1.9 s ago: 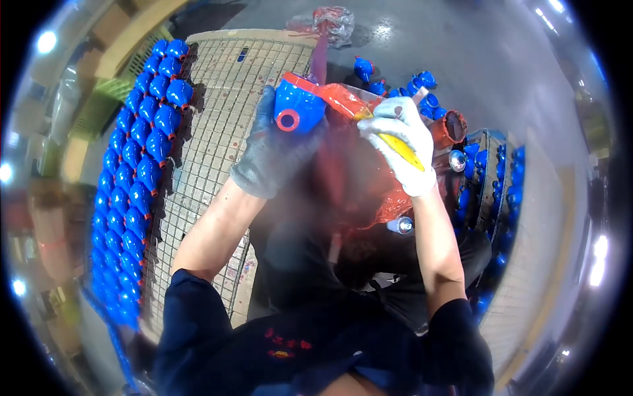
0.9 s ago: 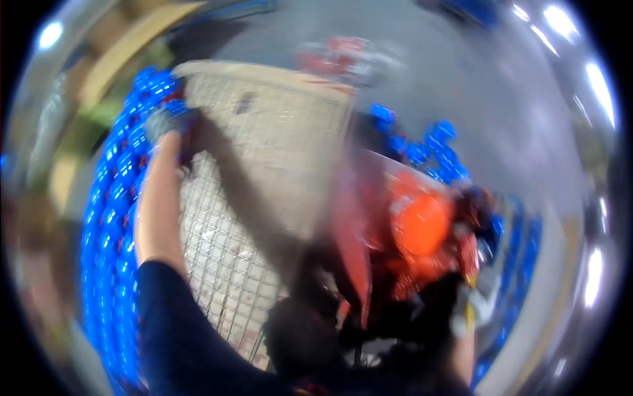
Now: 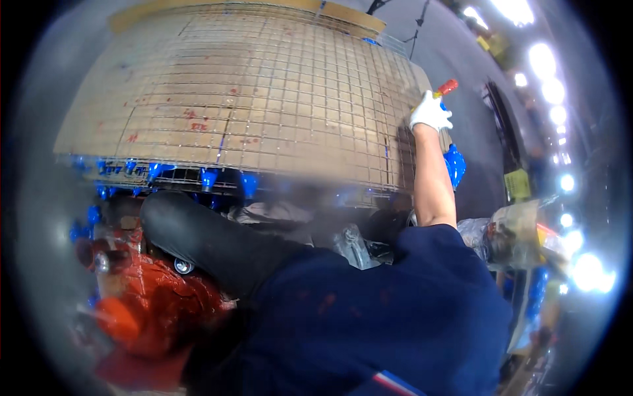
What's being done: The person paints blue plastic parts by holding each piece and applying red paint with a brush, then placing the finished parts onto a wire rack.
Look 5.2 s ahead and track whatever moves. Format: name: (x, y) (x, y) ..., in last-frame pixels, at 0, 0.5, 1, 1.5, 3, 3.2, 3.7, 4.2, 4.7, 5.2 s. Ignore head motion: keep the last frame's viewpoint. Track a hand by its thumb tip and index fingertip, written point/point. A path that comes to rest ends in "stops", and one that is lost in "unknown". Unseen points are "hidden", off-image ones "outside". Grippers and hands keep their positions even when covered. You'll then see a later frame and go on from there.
paintbrush with yellow handle: (441, 92) (375, 64) (75, 336) (122, 283) (146, 337) (116, 301) (128, 298) (109, 327) (117, 366) (148, 379)
blue plastic part: (442, 107) (328, 88) outside (165, 390) (191, 393) outside outside (150, 388) (174, 364) (158, 388)
left hand: (113, 321)/(96, 324) (84, 366)/(70, 354) (152, 378)/(119, 325) outside/(149, 362) (184, 395)/(170, 382) outside/(154, 371) outside (158, 376)/(146, 395) (188, 361)/(167, 383) (170, 382)/(148, 393)
right hand: (422, 98)/(428, 94) (355, 71)/(360, 63) (91, 359)/(87, 338) (118, 283)/(112, 282) (155, 337)/(146, 336) (127, 304)/(118, 301) (129, 296)/(128, 303) (115, 329)/(110, 338) (111, 380)/(105, 361) (161, 385)/(148, 390)

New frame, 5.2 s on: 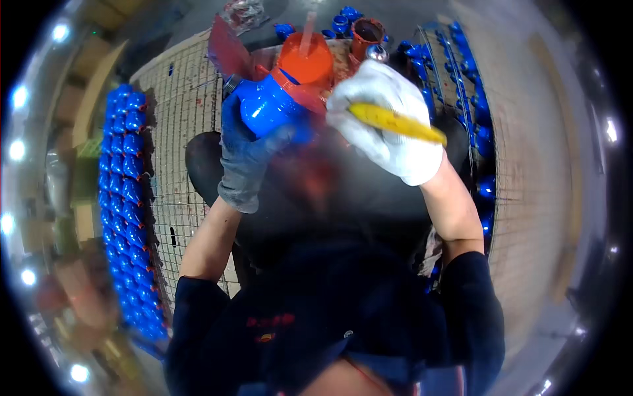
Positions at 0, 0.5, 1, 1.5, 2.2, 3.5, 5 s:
paintbrush with yellow handle: (356, 111) (344, 96) (350, 44) (361, 66) (385, 62) (386, 88) (391, 107)
blue plastic part: (272, 105) (236, 104) (300, 136) (287, 145) (245, 88) (269, 81) (200, 59)
left hand: (295, 128)/(250, 84) (207, 89)/(265, 84) (312, 161)/(296, 100) (284, 139)/(288, 114) (228, 85)/(269, 70) (223, 81)/(284, 66) (154, 72)/(206, 39)
right hand: (331, 124)/(335, 101) (354, 121)/(346, 104) (337, 22)/(347, 39) (347, 73)/(340, 66) (383, 70)/(381, 61) (374, 108)/(380, 95) (380, 123)/(383, 114)

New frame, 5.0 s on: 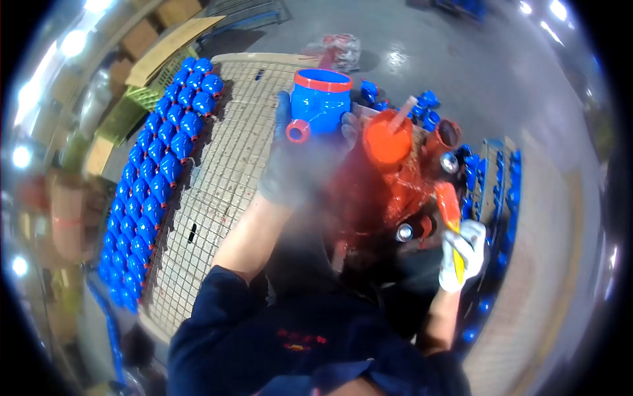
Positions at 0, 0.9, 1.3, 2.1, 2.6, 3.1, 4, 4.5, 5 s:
paintbrush with yellow handle: (454, 230) (434, 155) (515, 325) (531, 312) (544, 299) (437, 197) (444, 215) (445, 230) (447, 209)
blue plastic part: (319, 102) (206, 74) (211, 73) (220, 70) stops
blue plastic part: hidden hidden outside (475, 349) (484, 278) (375, 208) (359, 245) (354, 230) (349, 212)
left hand: (284, 95)/(344, 94) (230, 75)/(220, 71) (273, 91)/(270, 80) (355, 201)/(364, 180) (375, 203)/(396, 193) (353, 202)/(398, 211) (364, 264)/(383, 228) (361, 253)/(365, 212) (347, 225)/(371, 200)
right hand: (439, 237)/(447, 234) (423, 165)/(421, 149) (496, 318)/(506, 307) (491, 345)/(496, 346) (528, 302)/(545, 295) (437, 189)/(428, 182) (438, 205)/(444, 217) (432, 235)/(436, 226) (441, 215)/(444, 211)

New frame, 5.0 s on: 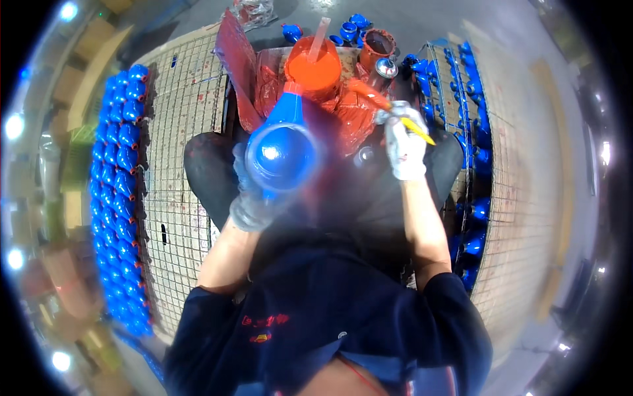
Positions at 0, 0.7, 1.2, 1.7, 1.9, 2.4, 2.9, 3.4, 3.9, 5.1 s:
paintbrush with yellow handle: (393, 111) (433, 102) (409, 75) (354, 86) (312, 81) (311, 84) (323, 78) (338, 84) (343, 78) (404, 59)
blue plastic part: (282, 148) (265, 103) (254, 58) (233, 58) (229, 60) (223, 60) (228, 60) (225, 60) (227, 61) (251, 68)
spray can with silver top: (385, 69) (385, 69) (392, 73) (317, 100) (275, 109) (272, 109) (284, 99) (295, 98) (300, 91) (386, 64)
left hand: (263, 158)/(295, 126) (286, 126)/(243, 84) (277, 70)/(228, 49) (264, 61)/(201, 55) (262, 64)/(197, 58) (256, 62)/(190, 64) (259, 64)/(193, 60) (261, 63)/(196, 60) (260, 62)/(198, 61) (276, 76)/(226, 58)
right hand: (388, 120)/(389, 114) (424, 117)/(424, 105) (377, 77)/(402, 66) (301, 127)/(314, 84) (265, 138)/(268, 89) (262, 135)/(267, 88) (274, 126)/(279, 77) (279, 135)/(295, 84) (283, 126)/(300, 77) (379, 68)/(391, 55)

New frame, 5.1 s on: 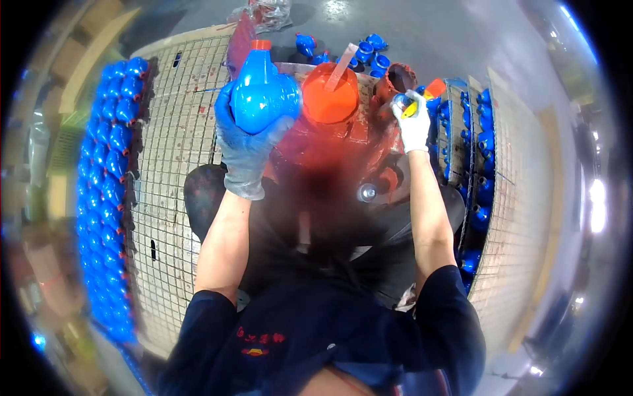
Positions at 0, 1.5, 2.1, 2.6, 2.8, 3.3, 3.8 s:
paintbrush with yellow handle: (421, 100) (384, 132) (389, 128) (356, 138) (391, 131) (426, 165) (447, 207)
blue plastic part: (262, 95) (327, 154) (272, 108) (265, 107) (294, 121) (338, 218) (340, 208)
left hand: (294, 118)/(237, 84) (312, 146)/(326, 132) (239, 106)/(281, 106) (247, 108)/(254, 96) (302, 140)/(270, 103) (323, 226)/(336, 206) (337, 228)/(334, 184)
right hand: (393, 105)/(408, 94) (344, 147)/(363, 143) (383, 134)/(384, 118) (355, 138)/(349, 130) (389, 133)/(390, 124) (434, 140)/(424, 154) (426, 216)/(428, 192)

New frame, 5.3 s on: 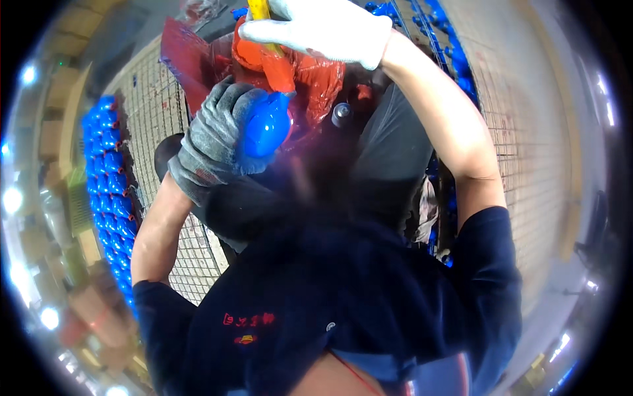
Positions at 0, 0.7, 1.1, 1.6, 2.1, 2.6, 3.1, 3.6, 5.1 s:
paintbrush with yellow handle: (267, 38) (289, 60) (349, 25) (316, 16) (327, 9) (278, 15) (302, 30) (366, 91) (501, 135)
blue plastic part: (265, 124) (199, 114) (195, 84) (157, 65) (113, 80) (101, 96) (89, 98) hidden hidden
left hand: (265, 151)/(264, 92) (206, 109)/(232, 88) (220, 101)/(215, 63) (198, 83)/(164, 51) (120, 72)/(113, 88) (108, 83)/(96, 97) (165, 145)/(153, 141) (128, 159)/(126, 146) (207, 131)/(194, 118)
right hand: (245, 27)/(276, 30) (288, 68)/(287, 59) (347, 35)/(347, 23) (310, 30)/(305, 14) (310, 25)/(309, 18) (274, 15)/(276, 6) (303, 43)/(293, 35) (351, 101)/(353, 92) (482, 142)/(488, 131)

